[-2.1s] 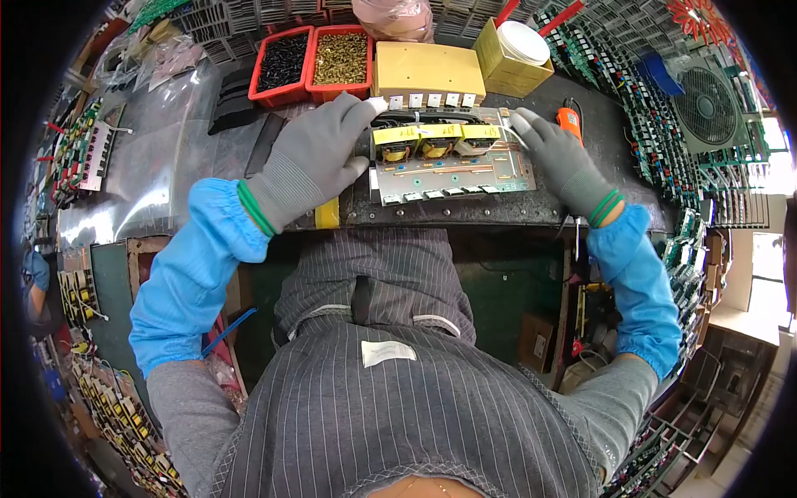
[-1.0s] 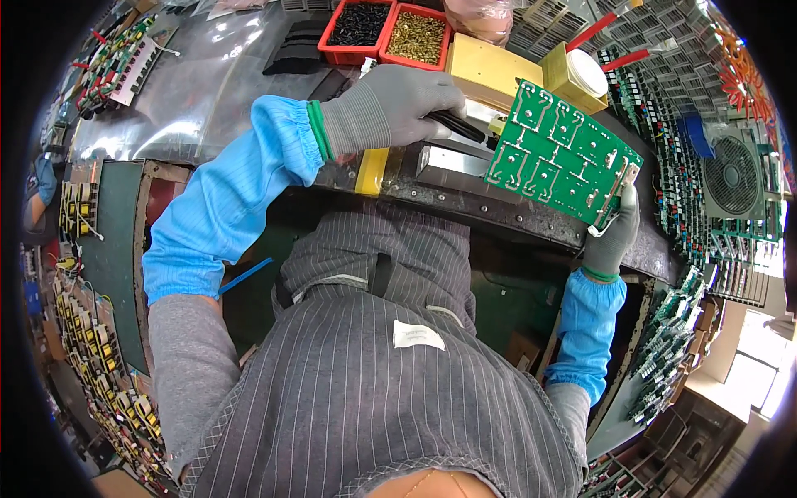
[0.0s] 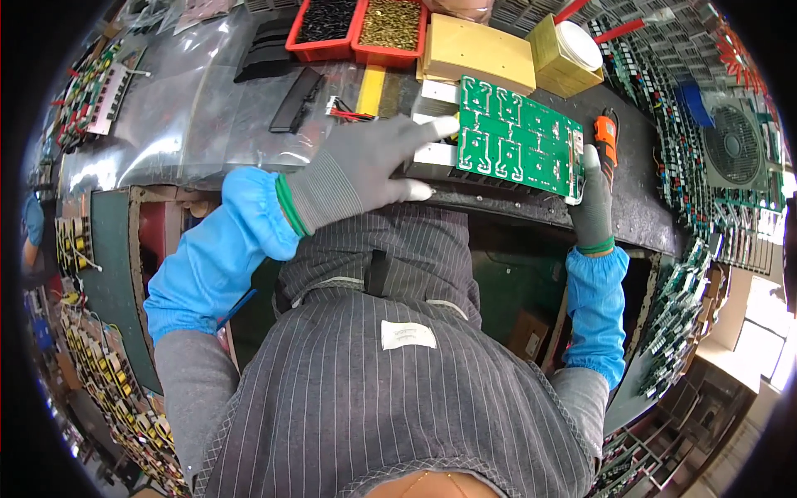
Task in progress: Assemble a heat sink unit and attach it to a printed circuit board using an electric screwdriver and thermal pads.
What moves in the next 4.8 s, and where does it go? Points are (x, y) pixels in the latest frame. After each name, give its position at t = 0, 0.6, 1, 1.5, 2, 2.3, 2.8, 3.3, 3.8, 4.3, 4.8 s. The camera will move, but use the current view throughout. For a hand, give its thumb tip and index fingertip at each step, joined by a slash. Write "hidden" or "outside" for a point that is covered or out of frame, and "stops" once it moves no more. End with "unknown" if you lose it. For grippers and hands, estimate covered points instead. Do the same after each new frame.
left hand: (422, 172)/(443, 123) (414, 160)/(451, 134) (416, 163)/(449, 135) (411, 168)/(449, 139) (414, 168)/(451, 134) (403, 143)/(417, 126) (422, 133)/(418, 126) (417, 149)/(435, 113) (412, 162)/(453, 140) (415, 163)/(458, 146) (420, 164)/(463, 146)
right hand: (592, 150)/(572, 144) (565, 163)/(558, 156) (563, 168)/(557, 163) (563, 169)/(558, 164) (568, 174)/(561, 164) (604, 171)/(631, 136) (518, 201)/(511, 109) (542, 174)/(577, 92) (576, 165)/(569, 150) stops

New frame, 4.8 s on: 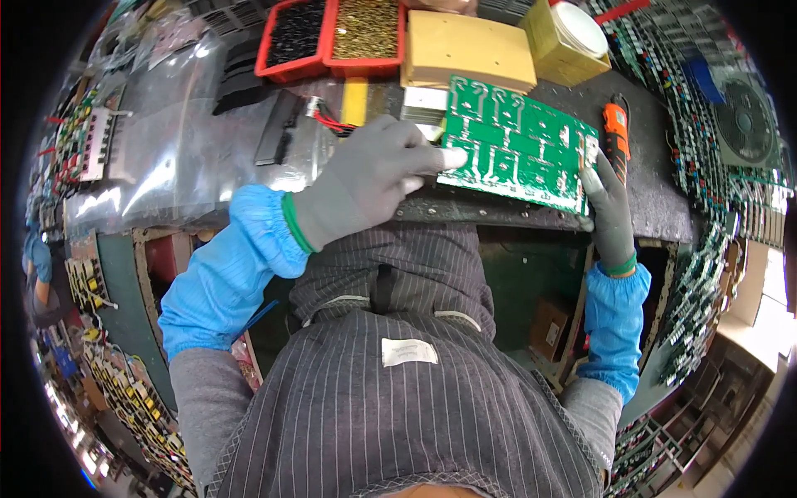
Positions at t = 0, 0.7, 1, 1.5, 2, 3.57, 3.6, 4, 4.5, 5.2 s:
green circuit board with transformers and wires: (519, 144) (499, 136) (489, 134) (499, 143) (497, 143) (558, 172) (557, 172) (524, 151) (527, 162) (532, 170)
left hand: (414, 180)/(458, 159) (394, 160)/(405, 132) (399, 169)/(405, 144) (410, 178)/(402, 156) (410, 172)/(404, 152) (374, 213)/(374, 184) (374, 201)/(374, 173) (401, 171)/(398, 155) (404, 170)/(406, 151) (389, 185)/(392, 173)
right hand: (584, 167)/(577, 147) (601, 166)/(622, 124) (520, 236)/(537, 105) (527, 249)/(541, 107) (528, 249)/(537, 104) (538, 248)/(542, 100) (537, 248)/(540, 100) (526, 225)/(535, 102) (520, 234)/(527, 106) (522, 235)/(531, 108)

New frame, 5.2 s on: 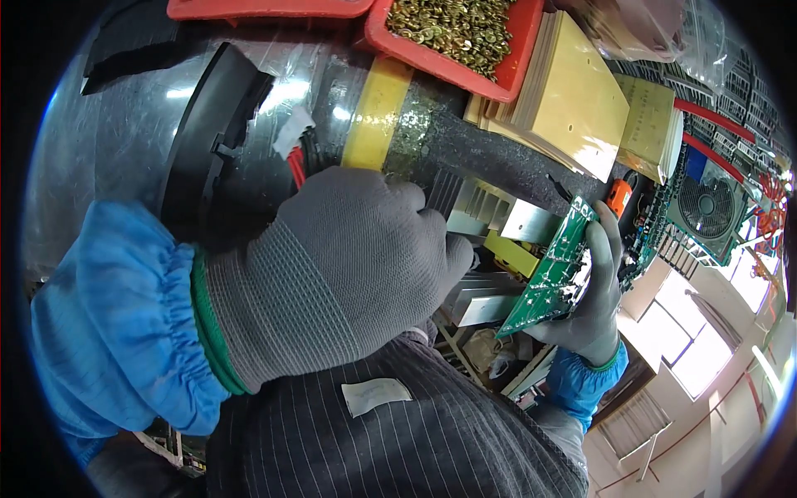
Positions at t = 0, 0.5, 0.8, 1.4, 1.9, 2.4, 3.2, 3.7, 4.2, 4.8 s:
green circuit board with transformers and wires: (554, 271) (543, 250) (539, 229) (540, 223) (532, 216) (540, 219) (548, 224) stops
aluminium finned heat sink: (483, 301) (483, 301) (460, 256) (449, 241) (443, 234) (453, 239) stops
aluminium finned heat sink: (498, 212) (498, 212) (507, 180) (509, 184) (514, 189) (524, 202) (543, 258) stops
orange and black electric screwdriver: (619, 198) (619, 198) (619, 198) (619, 198) (619, 198) (619, 198) (619, 198) (599, 190) (624, 279) (625, 338)
left hand: (399, 262)/(404, 244) (429, 315)/(476, 264) (429, 250)/(465, 223) (413, 237)/(427, 213) (416, 230)/(427, 213) (425, 243)/(449, 209) outside outside outside outside
right hand: (513, 316)/(593, 219) (523, 301)/(588, 214) (524, 277)/(585, 202) (514, 268)/(575, 185) (504, 257)/(569, 173) (511, 266)/(578, 188) (607, 269)/(628, 255) (570, 212)/(600, 200) (621, 292)/(620, 249) (610, 354)/(637, 294)

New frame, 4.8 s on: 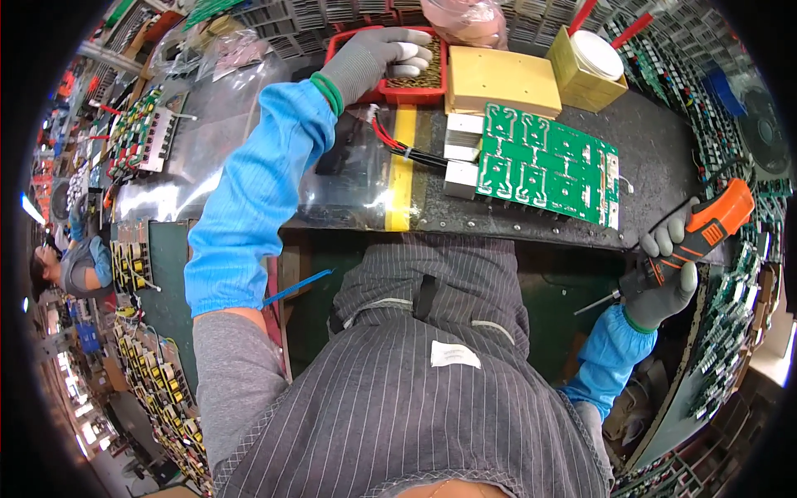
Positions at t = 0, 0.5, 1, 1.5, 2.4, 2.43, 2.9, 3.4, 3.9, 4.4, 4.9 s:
orange and black electric screwdriver: (691, 239) (713, 276) (711, 258) (717, 235) (679, 144) (669, 138) (685, 157) (707, 207) (708, 206) (701, 196) (674, 141)
small brass screw: hidden hidden (522, 168) (528, 174) (550, 195) (543, 192) (543, 189) (536, 183) (534, 181) (535, 177) (548, 196)
left hand: (408, 47)/(424, 39) (541, 170)/(558, 156) (514, 141)/(525, 172) (532, 163)/(527, 181) (495, 202)/(519, 114) (494, 201)/(518, 113) (498, 198)/(519, 114) (527, 195)/(519, 178) (532, 197)/(523, 178) (534, 194)/(520, 173) (481, 205)/(509, 108)
right hand: (690, 274)/(690, 202) (715, 328)/(748, 195) (758, 320)/(765, 280) (767, 272)/(770, 191) (693, 119)/(677, 88) (689, 108)/(685, 70) (709, 152)/(691, 105) (758, 210)/(762, 178) (756, 213)/(761, 170) (760, 191)/(754, 142) (681, 80)/(693, 43)

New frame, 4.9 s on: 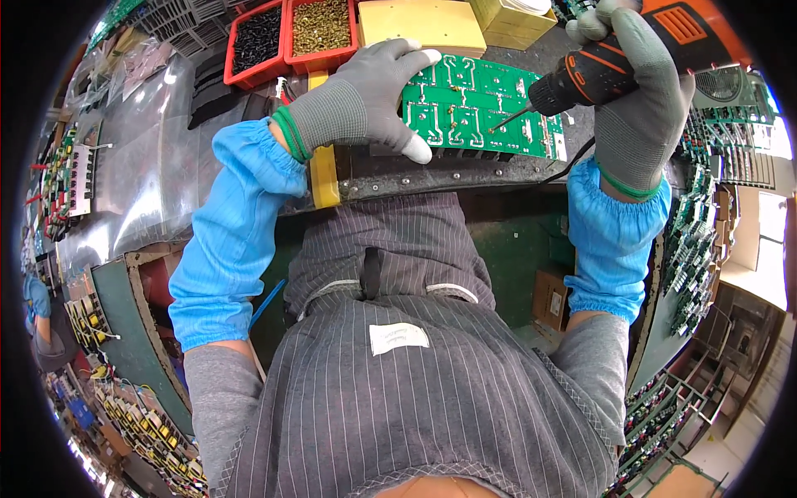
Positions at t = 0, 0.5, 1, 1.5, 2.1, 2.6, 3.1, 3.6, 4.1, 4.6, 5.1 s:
orange and black electric screwdriver: (629, 60) (615, 50) (599, 60) (610, 66) (648, 99) (646, 85) (610, 44) (570, 34) (610, 43) (643, 80) (652, 91)
small brass screw: hidden hidden hidden hidden (471, 120) (469, 126) (457, 123) (447, 128) stops
left hand: (416, 160)/(432, 54) (420, 156)/(436, 52) (417, 149)/(436, 52) (418, 141)/(440, 58) (462, 137)/(451, 115) (457, 145)/(447, 125) (386, 145)/(435, 61) (388, 136)/(432, 60) (394, 144)/(435, 61) (456, 110)/(466, 81) (468, 106)/(458, 93)
right hand: outside outside outside (610, 9)/outside (696, 92)/(684, 56) (705, 77)/(687, 23) (649, 19)/outside outside (629, 5)/outside (674, 71)/(660, 3) (697, 97)/(665, 52)

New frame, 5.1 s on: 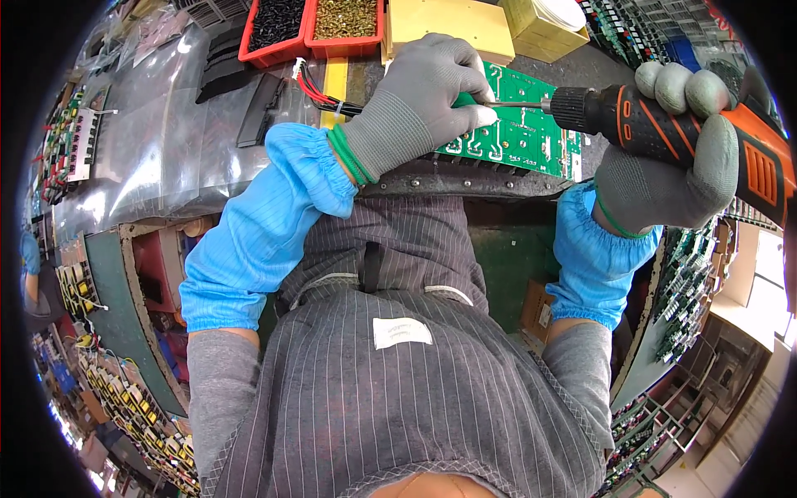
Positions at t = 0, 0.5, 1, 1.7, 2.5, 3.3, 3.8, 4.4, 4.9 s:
orange and black electric screwdriver: (679, 132) (672, 131) (690, 101) (631, 24) (618, 15) outside (616, 12) (665, 108) (679, 116)
small brass screw: (491, 105) (483, 104) (515, 88) (478, 77) (475, 79) (473, 80) (469, 75) hidden hidden
left hand: (486, 114)/(477, 99) (480, 112)/(470, 96) (397, 78)/(418, 35) (404, 89)/(432, 47) (415, 91)/(437, 53) (419, 90)/(436, 54) (411, 84)/(427, 50) (465, 122)/(471, 95) (475, 119)/(468, 101)
right hand: (723, 147)/(698, 95) (714, 137)/(690, 86) (729, 98)/(721, 67) unknown

